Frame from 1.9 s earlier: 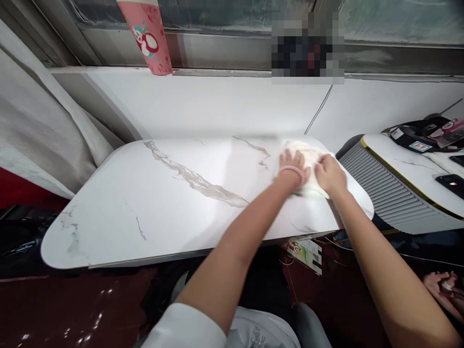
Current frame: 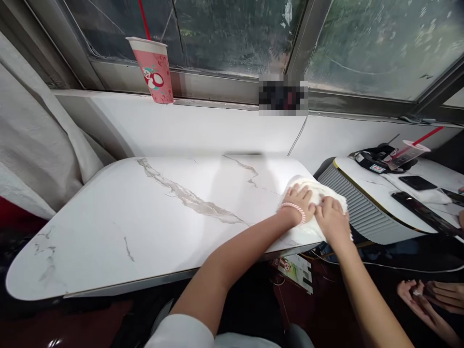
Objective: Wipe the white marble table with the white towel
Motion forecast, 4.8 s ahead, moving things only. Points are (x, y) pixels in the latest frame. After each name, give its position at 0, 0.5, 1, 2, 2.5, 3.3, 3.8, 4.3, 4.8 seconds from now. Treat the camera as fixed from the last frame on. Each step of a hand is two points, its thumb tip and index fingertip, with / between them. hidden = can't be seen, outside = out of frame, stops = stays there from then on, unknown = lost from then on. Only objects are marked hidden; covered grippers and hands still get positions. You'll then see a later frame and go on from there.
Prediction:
white towel: (314, 210) (129, 216) (176, 191) (254, 171) (115, 192) (267, 169) (292, 168) (232, 167) (119, 177)
left hand: (314, 204)/(308, 191) (123, 216)/(129, 199) (171, 189)/(166, 178) (251, 170)/(246, 161) (110, 190)/(114, 179) (267, 166)/(262, 158) (289, 163)/(285, 157) (228, 161)/(226, 153) (112, 172)/(110, 165)
right hand: (317, 205)/(317, 201) (123, 213)/(136, 197) (178, 188)/(181, 178) (257, 170)/(256, 163) (117, 186)/(125, 174) (273, 166)/(272, 159) (296, 164)/(294, 159) (237, 161)/(238, 155) (125, 169)/(127, 161)

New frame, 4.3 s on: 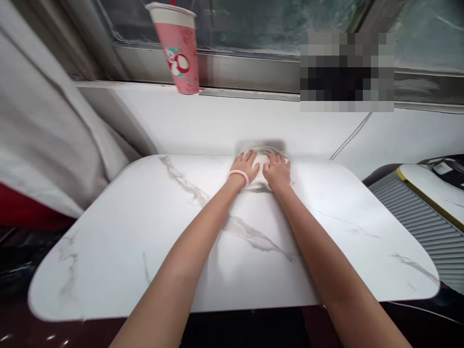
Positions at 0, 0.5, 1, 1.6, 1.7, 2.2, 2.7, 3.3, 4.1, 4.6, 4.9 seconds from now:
white towel: (261, 170) (142, 176) (216, 166) (335, 178) (336, 177) (290, 175) (141, 187) (231, 179) (347, 196) (259, 204) (160, 206)
left hand: (257, 164)/(255, 154) (136, 171)/(134, 162) (211, 163)/(205, 154) (335, 173)/(324, 161) (335, 173)/(327, 162) (284, 171)/(281, 158) (133, 176)/(137, 169) (228, 172)/(225, 160) (349, 194)/(346, 184) (251, 188)/(262, 180) (142, 188)/(152, 179)
right hand: (267, 164)/(268, 156) (148, 168)/(150, 159) (223, 161)/(220, 153) (348, 174)/(339, 166) (351, 174)/(342, 166) (296, 172)/(297, 163) (143, 186)/(154, 172) (229, 165)/(232, 164) (368, 188)/(365, 188) (270, 190)/(270, 189) (166, 198)/(170, 190)

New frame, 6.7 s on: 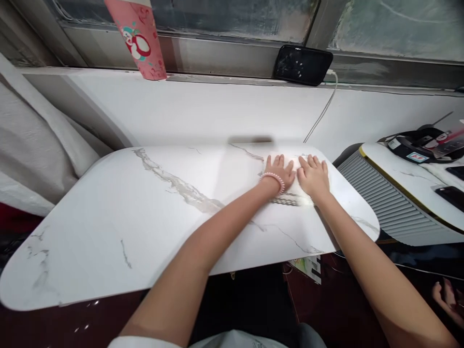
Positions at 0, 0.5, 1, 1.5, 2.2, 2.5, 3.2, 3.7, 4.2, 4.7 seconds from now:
white towel: (294, 181) (104, 220) (164, 227) (337, 208) (175, 250) (40, 279) (287, 215) (301, 188) (91, 234) (146, 194)
left hand: (292, 172)/(290, 161) (96, 206)/(105, 191) (160, 219)/(144, 205) (338, 202)/(335, 186) (172, 243)/(181, 213) (23, 267)/(43, 235) (288, 206)/(278, 187) (302, 181)/(300, 169) (89, 219)/(100, 200) (141, 183)/(143, 171)
right hand: (299, 168)/(296, 158) (105, 195)/(116, 180) (161, 209)/(147, 200) (342, 195)/(335, 182) (173, 234)/(183, 207) (25, 261)/(43, 232) (287, 201)/(278, 187) (304, 178)/(301, 169) (91, 215)/(102, 195) (147, 178)/(144, 170)

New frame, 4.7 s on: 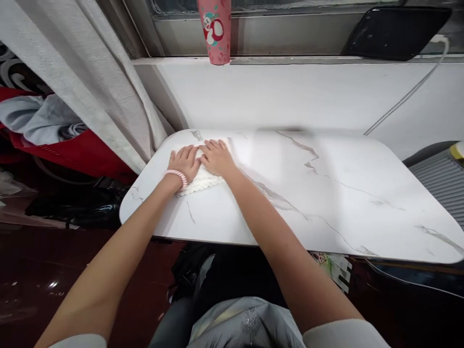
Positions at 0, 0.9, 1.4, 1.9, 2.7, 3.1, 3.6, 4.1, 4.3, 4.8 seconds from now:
white towel: (201, 168) (355, 165) (185, 158) (205, 148) (367, 159) (323, 150) (186, 147) (224, 155) (278, 154) (394, 181)
left hand: (199, 158)/(199, 148) (359, 159)/(354, 148) (181, 149)/(183, 142) (201, 140)/(202, 133) (376, 151)/(367, 141) (327, 142)/(325, 134) (182, 139)/(183, 133) (224, 150)/(214, 140) (282, 149)/(271, 137) (408, 181)/(394, 164)
right hand: (204, 155)/(201, 147) (365, 154)/(351, 147) (185, 145)/(188, 140) (207, 136)/(209, 132) (384, 149)/(375, 143) (335, 139)/(329, 134) (190, 135)/(189, 134) (229, 141)/(221, 138) (286, 142)/(278, 137) (417, 175)/(402, 165)

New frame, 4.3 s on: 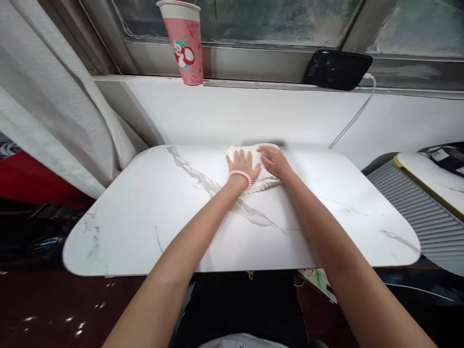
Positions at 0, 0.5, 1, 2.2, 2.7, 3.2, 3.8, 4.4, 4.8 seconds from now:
white towel: (256, 168) (358, 189) (251, 177) (336, 202) (260, 198) (231, 182) (273, 171) (240, 192) (228, 169)
left hand: (258, 163)/(248, 152) (368, 188)/(355, 173) (249, 172)/(248, 160) (339, 194)/(330, 177) (256, 192)/(256, 177) (224, 177)/(222, 167) (281, 164)/(275, 152) (242, 183)/(247, 171) (231, 161)/(228, 153)
right hand: (262, 157)/(255, 152) (374, 183)/(362, 174) (258, 165)/(254, 160) (345, 188)/(338, 181) (334, 75)/(347, 51) (323, 68)/(339, 53) (334, 72)/(338, 52) (325, 69)/(340, 51) (324, 62)/(341, 51)

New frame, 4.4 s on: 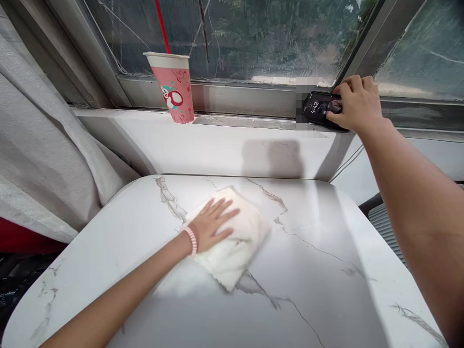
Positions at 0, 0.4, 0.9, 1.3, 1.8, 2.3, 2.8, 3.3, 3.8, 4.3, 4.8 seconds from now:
white towel: (228, 237) (218, 205) (219, 205) (218, 204) (218, 205) (218, 205) (219, 206) (241, 219) (266, 218) (274, 266) (318, 287)
left hand: (231, 227)/(237, 210) (221, 199)/(219, 186) (220, 199)/(218, 186) (219, 199)/(218, 186) (220, 199)/(219, 186) (220, 199)/(218, 187) (222, 200)/(218, 187) (236, 206)/(238, 198) (267, 205)/(266, 190) (276, 245)/(275, 223) (324, 275)/(318, 245)
right hand: (321, 108)/(336, 91) (320, 103)/(337, 90) (329, 107)/(334, 93) (324, 107)/(340, 95) (333, 101)/(341, 88) (358, 101)/(364, 84) (235, 193)/(229, 187) (244, 206)/(242, 203) (276, 200)/(272, 193) (281, 245)/(276, 229) (332, 266)/(319, 253)

